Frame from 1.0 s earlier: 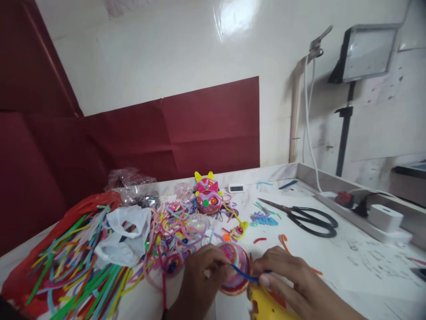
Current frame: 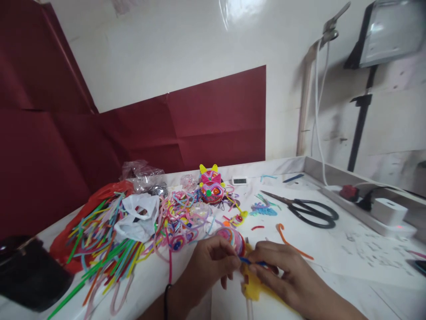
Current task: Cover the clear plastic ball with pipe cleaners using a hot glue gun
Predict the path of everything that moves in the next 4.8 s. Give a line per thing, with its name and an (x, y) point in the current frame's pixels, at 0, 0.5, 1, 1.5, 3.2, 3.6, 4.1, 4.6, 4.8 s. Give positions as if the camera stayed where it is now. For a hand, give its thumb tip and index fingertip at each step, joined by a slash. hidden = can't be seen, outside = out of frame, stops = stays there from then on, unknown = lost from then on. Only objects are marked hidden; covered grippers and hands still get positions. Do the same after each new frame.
blue pipe cleaner: (254, 262) (260, 266) (246, 261) (258, 269) (260, 262) (262, 251) (257, 242) (253, 234) (251, 231)
left hand: (245, 260)/(234, 260) (247, 259)/(237, 264) (240, 251)/(236, 266) (245, 269)/(235, 273) (236, 244)/(232, 253) (228, 199)/(231, 205) (240, 185)/(238, 180) (239, 171)/(237, 168) (241, 182)/(240, 182)
right hand: (248, 265)/(247, 276) (249, 265)/(247, 276) (252, 261)/(245, 269) (248, 268)/(242, 277) (248, 253)/(246, 270) (251, 243)/(247, 254) unknown

